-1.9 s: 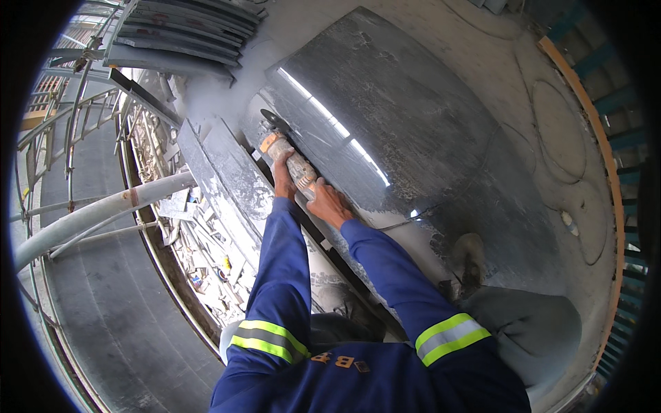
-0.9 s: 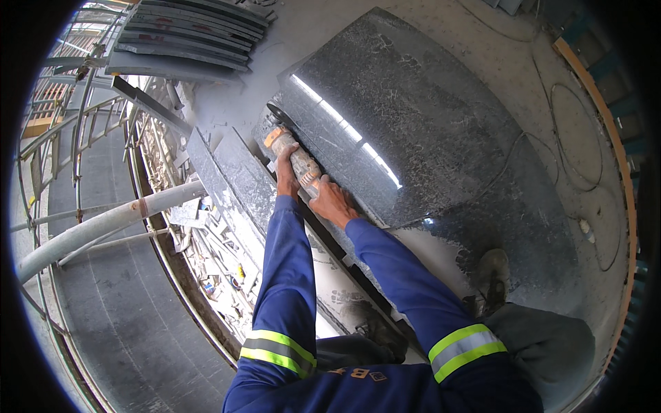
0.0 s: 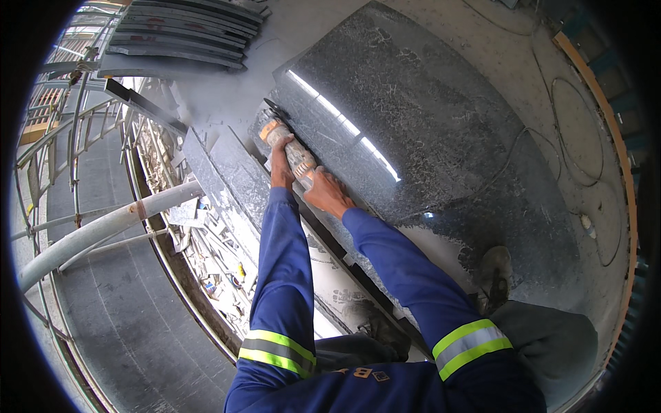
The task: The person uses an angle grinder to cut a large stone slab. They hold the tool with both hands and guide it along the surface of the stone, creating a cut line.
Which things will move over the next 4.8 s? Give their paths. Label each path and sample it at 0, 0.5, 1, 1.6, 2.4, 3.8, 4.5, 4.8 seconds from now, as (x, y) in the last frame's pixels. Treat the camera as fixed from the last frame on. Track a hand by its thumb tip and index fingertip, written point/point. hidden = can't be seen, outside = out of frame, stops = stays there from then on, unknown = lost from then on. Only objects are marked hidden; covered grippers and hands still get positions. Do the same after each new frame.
orange and grey angle grinder: (290, 148) (290, 147) (293, 152) (292, 150) (292, 150) (296, 156) stops
left hand: (291, 136)/(295, 138) (291, 135)/(294, 136) (294, 140)/(297, 141) (294, 139)/(297, 140) (294, 138)/(298, 140) (298, 144)/(301, 146) stops
right hand: (309, 192)/(321, 174) (309, 190)/(318, 175) (313, 196)/(322, 177) (313, 196)/(323, 174) (313, 193)/(321, 176) (318, 202)/(327, 182) stops

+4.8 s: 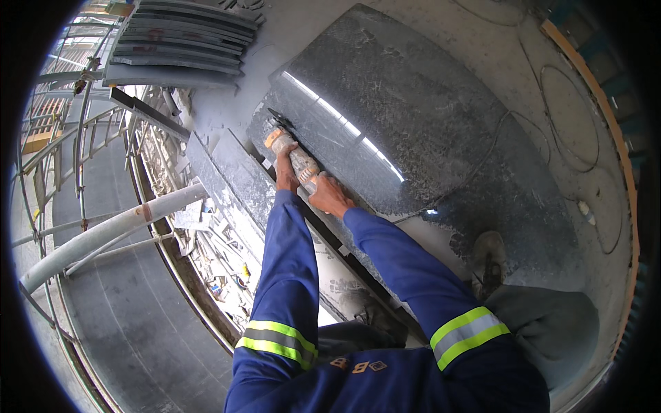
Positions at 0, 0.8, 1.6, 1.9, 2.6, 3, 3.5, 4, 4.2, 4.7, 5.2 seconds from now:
orange and grey angle grinder: (294, 155) (293, 155) (296, 156) (295, 157) (297, 160) (298, 160) (298, 160) (299, 162) stops
left hand: (295, 143)/(298, 145) (296, 144)/(298, 147) (297, 146)/(299, 147) (296, 146)/(299, 149) (299, 149)/(302, 150) (299, 149)/(302, 150) (300, 149)/(302, 151) (301, 152)/(305, 153) stops
right hand: (316, 194)/(323, 179) (314, 197)/(323, 178) (317, 198)/(324, 184) (318, 199)/(323, 185) (321, 202)/(328, 184) (321, 201)/(326, 187) (320, 202)/(327, 187) (322, 206)/(330, 188) (324, 207)/(331, 188) stops

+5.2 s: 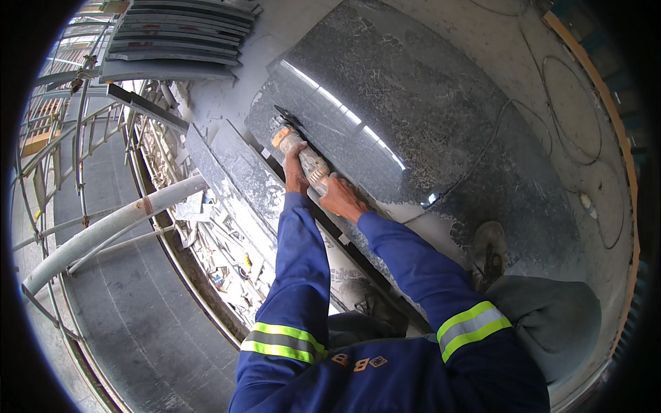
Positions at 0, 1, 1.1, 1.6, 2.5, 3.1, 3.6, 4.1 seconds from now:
orange and grey angle grinder: (303, 154) (305, 157) (305, 156) (308, 161) (309, 160) (310, 161) (313, 163) (315, 166)
left hand: (304, 144)/(307, 144) (307, 147)/(310, 147) (307, 147)/(311, 147) (310, 150)/(313, 151) (311, 150)/(315, 151) (313, 152)/(316, 153) (315, 154)/(319, 155) (317, 158)/(319, 157)
right hand: (325, 198)/(333, 180) (330, 200)/(337, 183) (331, 199)/(337, 184) (331, 203)/(340, 187) (335, 204)/(341, 190) (335, 207)/(343, 190) (338, 209)/(345, 192) (342, 211)/(350, 193)

